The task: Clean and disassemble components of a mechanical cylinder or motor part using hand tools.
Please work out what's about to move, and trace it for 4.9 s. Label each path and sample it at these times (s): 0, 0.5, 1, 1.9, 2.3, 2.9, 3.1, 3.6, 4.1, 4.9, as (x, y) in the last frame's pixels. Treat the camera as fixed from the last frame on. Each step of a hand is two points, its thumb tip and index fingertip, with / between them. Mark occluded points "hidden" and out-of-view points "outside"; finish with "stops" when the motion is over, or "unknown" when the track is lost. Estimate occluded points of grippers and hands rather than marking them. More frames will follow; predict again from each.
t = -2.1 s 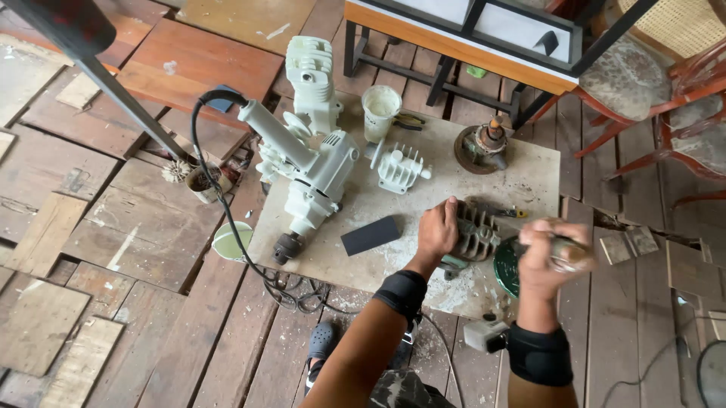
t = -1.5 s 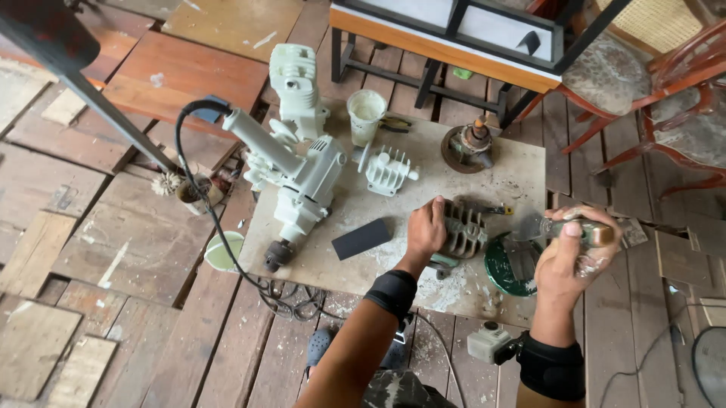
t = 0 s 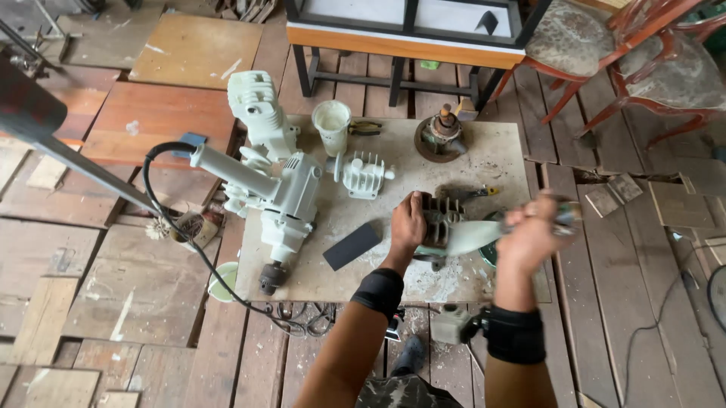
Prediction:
metal scraper with green handle: (507, 228) (521, 231) (512, 230) (506, 222) (516, 231) (507, 240) (495, 229) (489, 234) (495, 234) (498, 231)
right hand: (542, 195)/(544, 196) (569, 199)/(569, 208) (548, 198)/(550, 203) (523, 200)/(537, 204) (539, 209)/(548, 224) (529, 219)/(539, 233) (509, 208)/(521, 220) (505, 215)/(514, 226) (512, 216)/(522, 219) (520, 213)/(529, 220)

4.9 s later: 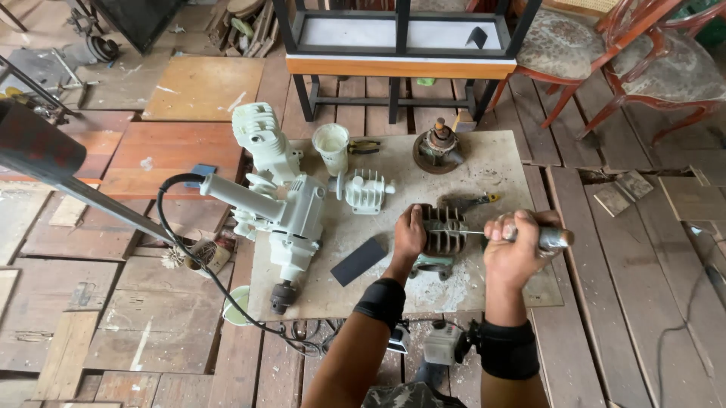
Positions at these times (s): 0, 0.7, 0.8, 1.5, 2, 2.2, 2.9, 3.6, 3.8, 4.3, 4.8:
metal scraper with green handle: (499, 233) (501, 233) (503, 234) (504, 233) (500, 251) (500, 260) (488, 278) (484, 271) (484, 273) (482, 273) (492, 266)
right hand: (518, 214)/(528, 220) (514, 211)/(523, 216) (519, 214)/(524, 218) (520, 213)/(533, 220) (506, 232)/(519, 241) (492, 247)/(507, 255) (497, 283)/(500, 282) (488, 276)/(492, 275) (494, 275)/(496, 275) (489, 277)/(492, 274) (504, 260)/(509, 259)

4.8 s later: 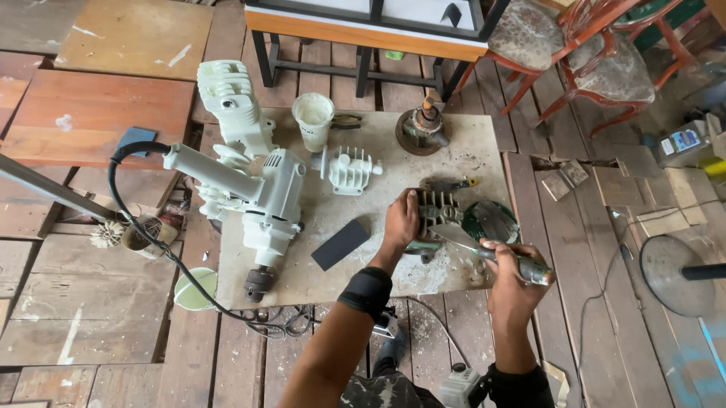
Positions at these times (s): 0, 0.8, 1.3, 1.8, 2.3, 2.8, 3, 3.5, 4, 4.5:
metal scraper with green handle: (488, 253) (478, 266) (484, 245) (483, 252) (474, 250) (480, 251) (479, 247) (472, 238) (489, 238) (535, 251)
left hand: (411, 190)/(418, 193) (408, 190)/(414, 192) (408, 189)/(413, 192) (407, 190)/(413, 194) (409, 189)/(413, 193) (408, 189)/(415, 192) (409, 189)/(417, 191) (406, 189)/(420, 187) (401, 194)/(419, 187) (441, 238)/(457, 175)
right hand: (500, 247)/(505, 246) (485, 268)/(488, 266) (495, 240)/(498, 240) (492, 250)/(493, 248) (478, 249)/(481, 248) (496, 257)/(498, 253) (491, 248)/(493, 244) (480, 235)/(485, 236) (505, 235)/(509, 236) (552, 246)/(555, 246)

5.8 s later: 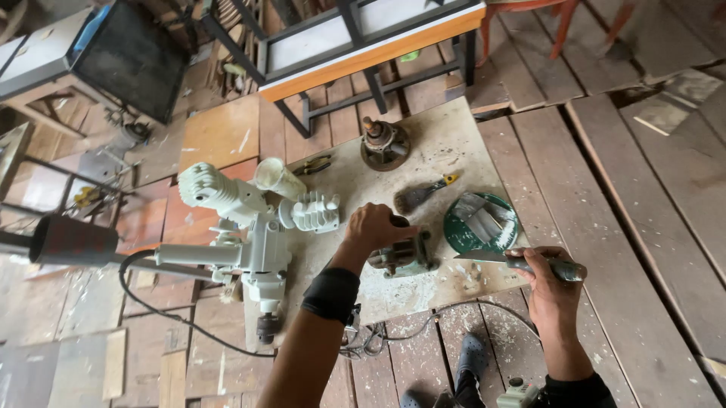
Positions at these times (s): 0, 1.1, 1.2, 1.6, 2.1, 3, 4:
metal scraper with green handle: (516, 262) (419, 240) (406, 241) (411, 221) (399, 225) (405, 224) (402, 220)
dirty green finned cylinder: (399, 250) (395, 247) (390, 248) (386, 252) (381, 252) stops
left hand: (420, 234)/(395, 228) (364, 215)/(383, 215) (358, 217)/(380, 216) (351, 217)/(374, 218) stops
right hand: (529, 252)/(535, 253) (423, 214)/(443, 225) (422, 222)/(427, 236) (431, 197)/(430, 213) (413, 206)/(418, 211) (416, 208)/(421, 219) (407, 203)/(412, 209)

